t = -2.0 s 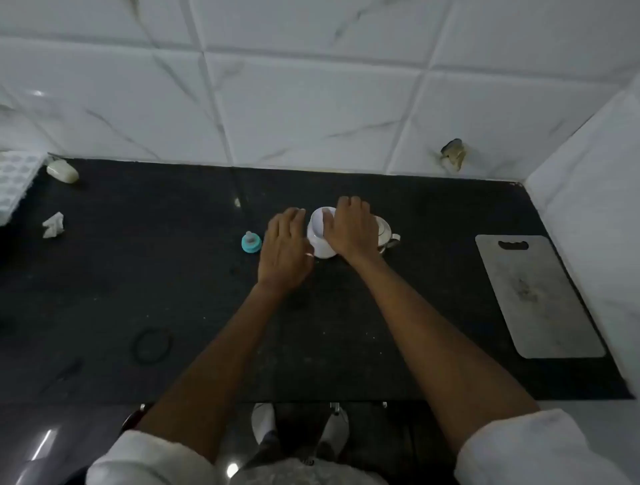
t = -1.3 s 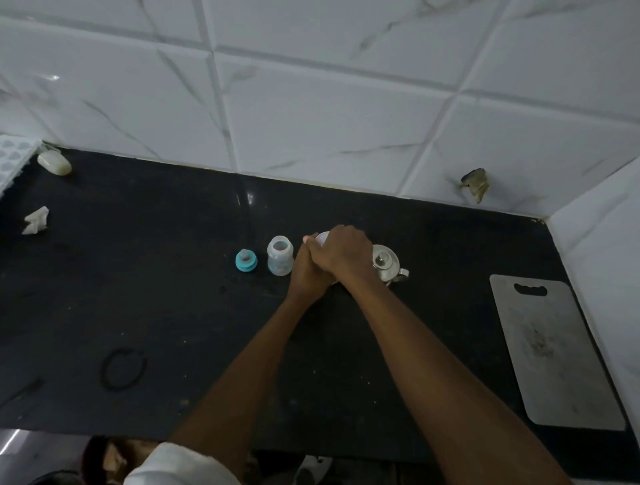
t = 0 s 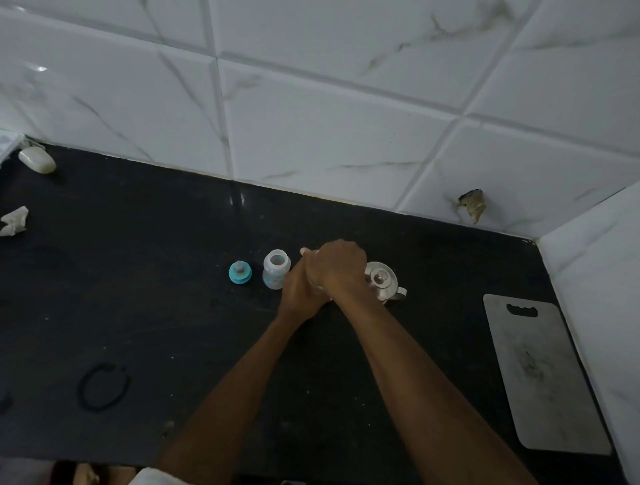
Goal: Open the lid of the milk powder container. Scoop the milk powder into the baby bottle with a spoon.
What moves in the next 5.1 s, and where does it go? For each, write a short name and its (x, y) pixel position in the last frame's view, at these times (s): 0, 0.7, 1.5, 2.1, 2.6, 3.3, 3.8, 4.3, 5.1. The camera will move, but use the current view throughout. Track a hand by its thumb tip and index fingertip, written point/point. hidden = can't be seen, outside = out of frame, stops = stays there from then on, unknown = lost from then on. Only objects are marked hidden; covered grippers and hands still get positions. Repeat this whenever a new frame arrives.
round white jar lid: hidden (325, 266) (337, 285) (360, 342) (360, 349) (367, 354) stops
milk powder jar: (322, 280) (323, 281) (323, 272) (329, 274) (329, 273) (323, 283) (321, 271) (328, 269) (326, 267)
pale green measuring spoon: hidden hidden hidden (339, 272) (339, 272) (333, 275) (328, 264) (332, 261) (338, 267)
left hand: (330, 282)/(325, 265) (334, 290)/(322, 267) (332, 288)/(324, 261) (348, 294)/(328, 259) (349, 295)/(326, 259) (333, 309)/(313, 258) (324, 301)/(308, 246) (327, 298)/(318, 244) (333, 296)/(310, 243)
right hand: (308, 250)/(331, 263) (309, 255)/(331, 259) (344, 307)/(333, 261) (361, 366)/(363, 323) (353, 361)/(365, 320) (342, 275)/(335, 261) (339, 279)/(340, 265) (341, 283)/(335, 280) (364, 275)/(355, 267)

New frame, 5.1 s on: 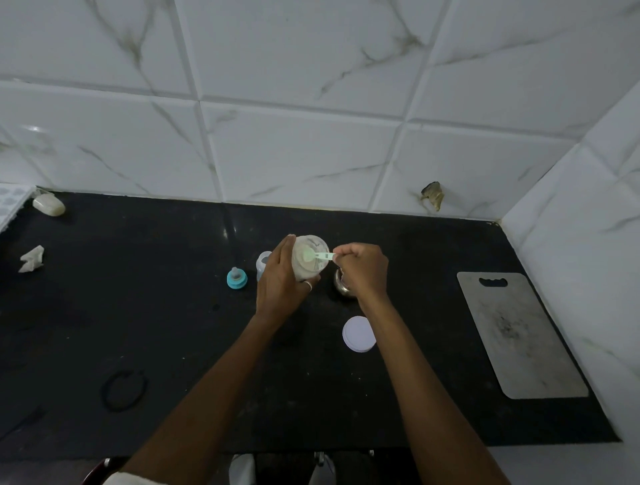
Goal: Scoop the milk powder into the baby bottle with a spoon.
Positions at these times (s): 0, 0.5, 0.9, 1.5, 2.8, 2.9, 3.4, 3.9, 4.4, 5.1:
milk powder jar: (309, 258) (311, 259) (319, 265) (316, 264) (308, 271) (308, 269) (305, 275) stops
pale green measuring spoon: (319, 256) (327, 253) (324, 260) (321, 262) (323, 257) (321, 252) (299, 244) (292, 254) (284, 202) (271, 169)
clear baby bottle: (264, 266) (264, 266) (264, 266) (264, 266) (264, 266) (264, 266) (264, 266) (269, 268) (262, 230) (258, 202)
left hand: (318, 281)/(292, 238) (327, 279)/(303, 244) (322, 290)/(305, 245) (318, 289)/(302, 243) (328, 285)/(285, 253) (327, 280)/(285, 250) (282, 261)/(248, 243) (276, 278)/(269, 262) (277, 235)/(262, 216) (275, 201)/(251, 177)
right hand: (340, 258)/(332, 252) (351, 257)/(343, 250) (335, 261)/(326, 258) (333, 265)/(323, 261) (344, 256)/(338, 251) (342, 252)/(335, 247) (321, 245)/(314, 239) (307, 255)/(302, 250) (310, 206)/(303, 202) (295, 162)/(289, 155)

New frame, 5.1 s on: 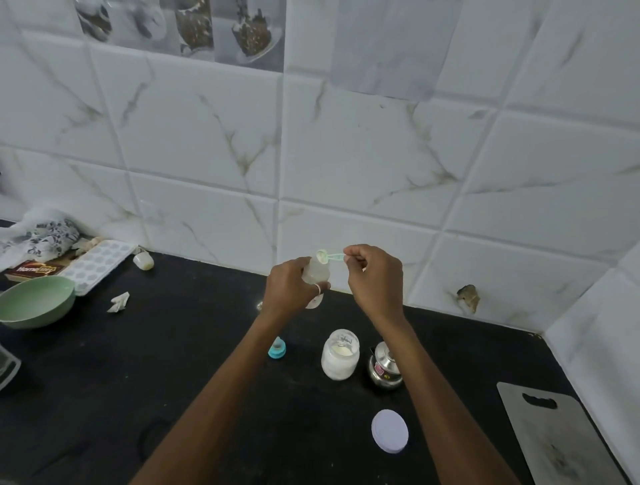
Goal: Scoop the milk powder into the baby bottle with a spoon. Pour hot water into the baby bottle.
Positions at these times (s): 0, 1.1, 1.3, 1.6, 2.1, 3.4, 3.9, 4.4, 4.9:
pale green measuring spoon: (331, 257) (324, 257) (325, 259) (326, 255) (355, 281) (346, 346) stops
clear baby bottle: (315, 281) (315, 279) (315, 279) (314, 281) (310, 298) (321, 304) (365, 305) (361, 311) (348, 284)
small steel kettle: (387, 366) (387, 366) (387, 366) (387, 366) (387, 366) (387, 366) (396, 360) (397, 361) (407, 294)
left hand: (329, 282)/(312, 261) (329, 281)/(312, 261) (328, 281)/(314, 262) (329, 283)/(312, 264) (323, 301)/(309, 282) (334, 310)/(324, 291) (375, 312)/(364, 293) (369, 320)/(360, 297) (362, 289)/(346, 264)
right hand: (352, 255)/(347, 249) (349, 270)/(338, 262) (351, 272)/(338, 263) (348, 268)/(343, 259) (373, 292)/(371, 284) (398, 319)/(399, 339) (415, 347)/(418, 372) (407, 348)/(410, 373) (424, 270)/(427, 297)

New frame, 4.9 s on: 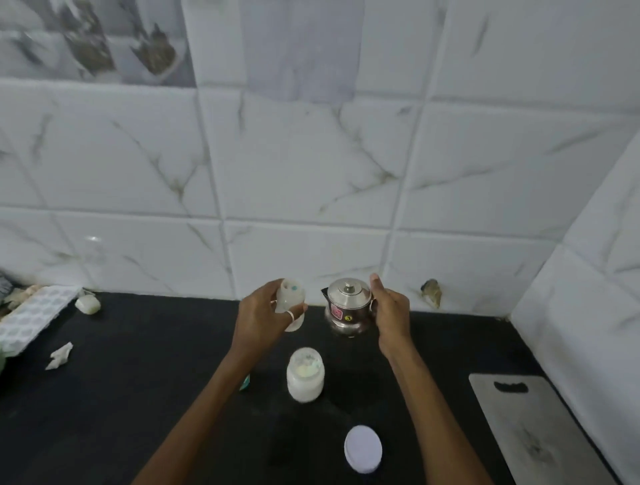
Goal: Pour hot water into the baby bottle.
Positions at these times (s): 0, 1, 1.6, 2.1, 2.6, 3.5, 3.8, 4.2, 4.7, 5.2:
clear baby bottle: (290, 304) (260, 238) stops
small steel kettle: (349, 307) (313, 206) (308, 193) (303, 187) (303, 185) stops
left hand: (306, 307)/(289, 282) (275, 235)/(258, 211) (274, 235)/(256, 209) (276, 237)/(256, 211) (275, 236)/(256, 210) (275, 237)/(256, 212) (274, 236)/(254, 210) (275, 236)/(254, 209) (275, 236)/(255, 211) (280, 238)/(260, 212)
right hand: (371, 276)/(376, 304) (310, 162)/(323, 171) (290, 151)/(305, 160) (283, 146)/(302, 147) (282, 147)/(301, 152) (282, 145)/(300, 142) (282, 146)/(301, 140) (280, 146)/(304, 137) (279, 146)/(303, 137) (285, 148)/(308, 140)

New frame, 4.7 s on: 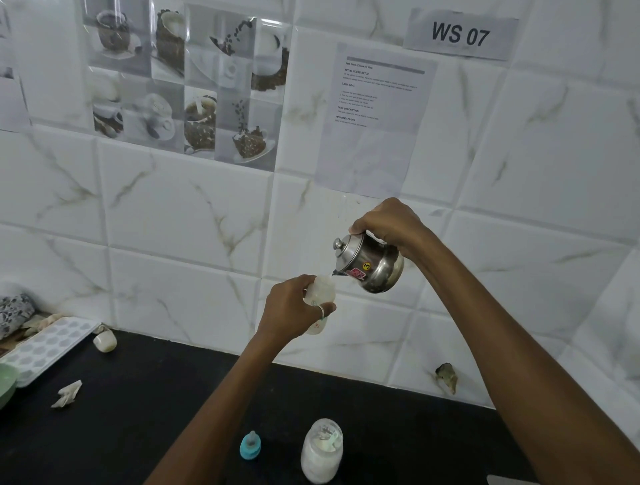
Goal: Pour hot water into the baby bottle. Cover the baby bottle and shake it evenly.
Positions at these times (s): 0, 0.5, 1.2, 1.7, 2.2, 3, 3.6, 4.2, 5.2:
clear baby bottle: (319, 304) (321, 305) (327, 315) (329, 329) (323, 368) (316, 384) (311, 380) (295, 369) (235, 386)
small steel kettle: (370, 263) (372, 266) (370, 296) (397, 339) (383, 438) (373, 453) stops
left hand: (334, 303)/(315, 278) (337, 305)/(318, 279) (342, 315)/(326, 292) (345, 330)/(327, 303) (337, 371)/(319, 345) (330, 390)/(315, 364) (325, 386)/(311, 359) (305, 374)/(294, 344) (249, 393)/(238, 370)
right hand: (352, 231)/(376, 229) (356, 234)/(379, 232) (383, 268)/(392, 275) (412, 311)/(415, 325) (397, 426)/(396, 426) (390, 444)/(390, 453) (390, 379)/(390, 390) (289, 384)/(301, 348) (244, 451)/(257, 419)

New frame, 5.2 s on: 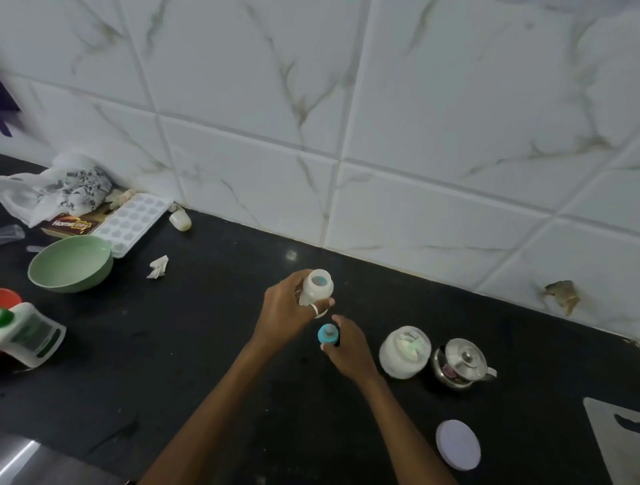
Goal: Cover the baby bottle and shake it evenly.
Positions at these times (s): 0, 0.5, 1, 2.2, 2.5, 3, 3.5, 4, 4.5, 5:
clear baby bottle: (316, 292) (315, 293) (384, 282) (428, 263) (431, 263) (433, 264) (433, 270) stops
blue bottle cap with teat: (328, 334) (337, 325) (421, 248) (445, 233) (446, 234) (448, 231) (452, 242) stops
left hand: (332, 302)/(318, 274) (329, 303)/(317, 276) (408, 292)/(385, 259) (458, 265)/(428, 231) (460, 264)/(431, 228) (463, 264)/(436, 228) (462, 273)/(436, 237) (462, 275)/(434, 239) stops
right hand: (323, 344)/(334, 315) (334, 332)/(339, 311) (422, 264)/(420, 232) (443, 244)/(447, 205) (443, 235)/(452, 221) (453, 241)/(452, 212) (480, 259)/(448, 234) (459, 261)/(443, 231) (444, 252)/(451, 234) (451, 246)/(462, 237)

